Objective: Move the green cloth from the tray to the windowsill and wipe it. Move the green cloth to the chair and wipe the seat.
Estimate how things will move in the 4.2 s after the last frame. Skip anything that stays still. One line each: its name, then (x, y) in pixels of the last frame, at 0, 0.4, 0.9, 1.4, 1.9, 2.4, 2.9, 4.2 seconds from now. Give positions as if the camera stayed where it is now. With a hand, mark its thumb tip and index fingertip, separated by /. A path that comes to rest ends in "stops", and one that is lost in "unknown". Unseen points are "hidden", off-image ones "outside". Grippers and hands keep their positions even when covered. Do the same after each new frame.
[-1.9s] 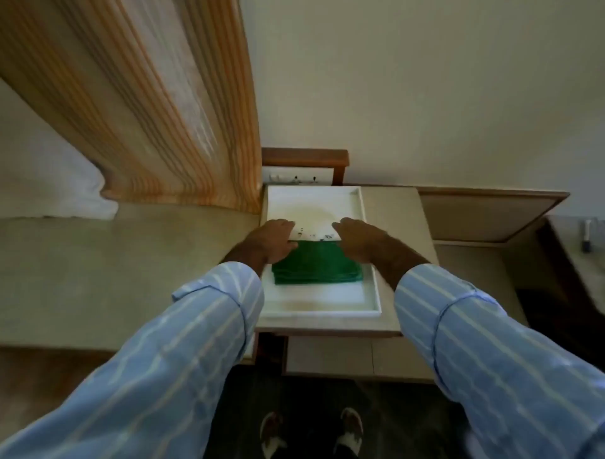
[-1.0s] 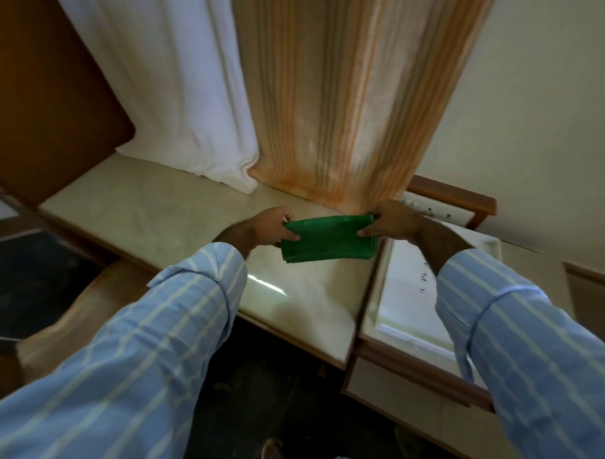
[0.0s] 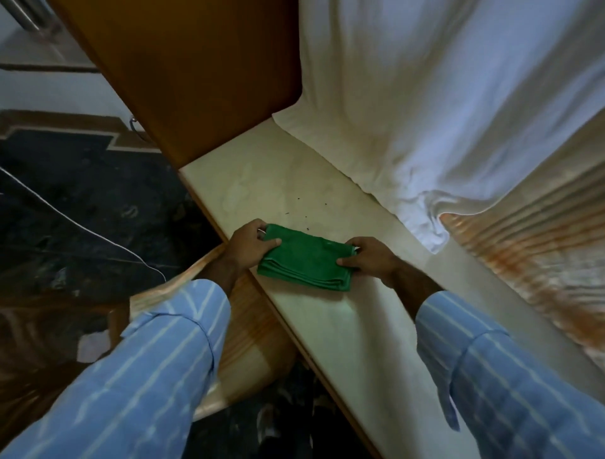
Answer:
folded green cloth: (306, 257) (305, 249) (309, 208) (302, 226) (320, 233) (333, 208) (303, 254) (192, 351)
left hand: (281, 240)/(270, 234) (284, 238)/(278, 226) (307, 216)/(298, 196) (297, 236)/(292, 210) (315, 245)/(314, 218) (329, 219)/(325, 194) (300, 263)/(296, 236) (164, 364)/(161, 353)
right hand: (338, 263)/(342, 255) (340, 236)/(349, 235) (362, 248)/(372, 227) (361, 247)/(371, 225) (368, 254)/(381, 234) (369, 253)/(381, 234) (368, 252)/(380, 238) (213, 340)/(217, 327)

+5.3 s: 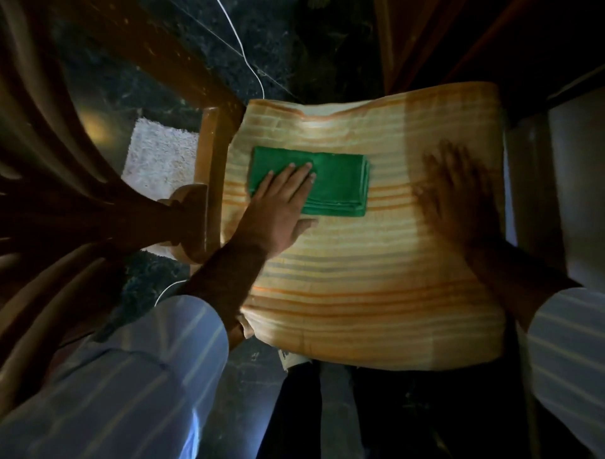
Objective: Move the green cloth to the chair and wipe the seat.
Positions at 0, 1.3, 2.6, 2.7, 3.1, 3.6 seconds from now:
folded green cloth: (310, 182) (281, 203) (355, 281) (359, 284) (355, 286) (359, 274)
left hand: (314, 220)/(308, 176) (259, 218)/(263, 189) (363, 312)/(354, 279) (375, 305)/(359, 280) (323, 279)/(313, 267) (334, 271)/(322, 258)
right hand: (422, 187)/(432, 152) (429, 196)/(439, 161) (442, 206)/(452, 175) (429, 209)/(442, 185) (373, 266)/(386, 250) (376, 278)/(385, 271)

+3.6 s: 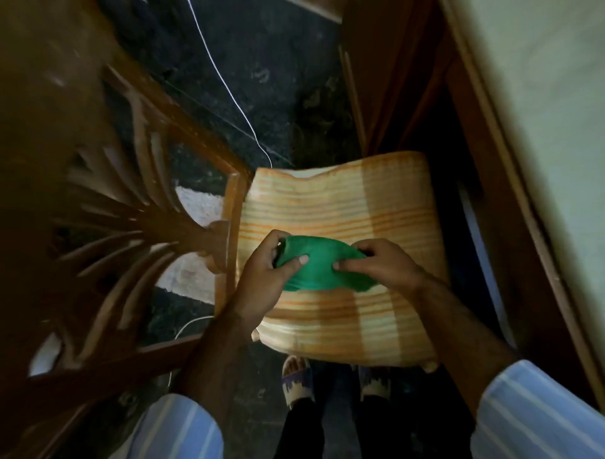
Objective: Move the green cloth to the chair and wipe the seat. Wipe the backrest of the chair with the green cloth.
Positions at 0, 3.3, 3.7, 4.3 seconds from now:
folded green cloth: (321, 263) outside outside (98, 91)
left hand: (304, 258)/(297, 250) outside outside outside

